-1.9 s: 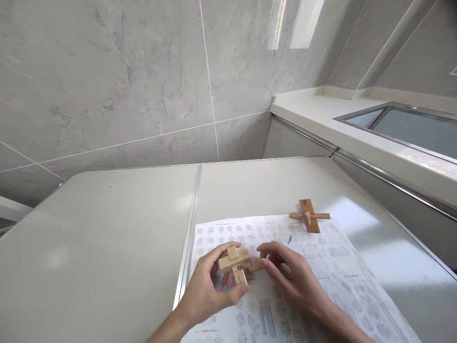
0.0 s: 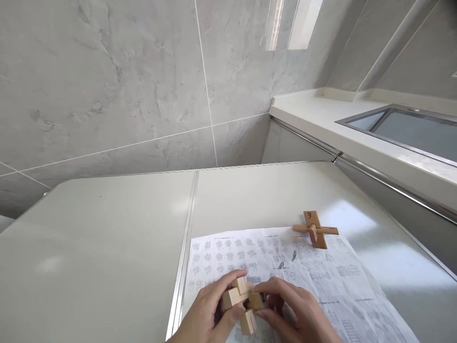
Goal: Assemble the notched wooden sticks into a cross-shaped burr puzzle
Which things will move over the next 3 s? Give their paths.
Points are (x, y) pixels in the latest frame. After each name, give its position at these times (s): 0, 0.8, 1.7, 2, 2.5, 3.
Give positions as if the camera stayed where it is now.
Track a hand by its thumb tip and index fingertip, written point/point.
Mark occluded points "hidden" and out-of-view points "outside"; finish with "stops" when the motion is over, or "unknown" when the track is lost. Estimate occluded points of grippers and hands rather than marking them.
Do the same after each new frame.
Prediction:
light wooden burr puzzle: (243, 302) (243, 308) (245, 309) (242, 305) (247, 319) (249, 330)
left hand: (239, 303)/(243, 274) (245, 303)/(251, 282) outside/(252, 281) outside/(244, 278) outside/(259, 293) outside/(261, 297)
right hand: (258, 308)/(252, 297) (260, 313)/(253, 302) (262, 317)/(251, 303) (261, 304)/(250, 288) (259, 316)/(261, 336) (263, 315)/(263, 337)

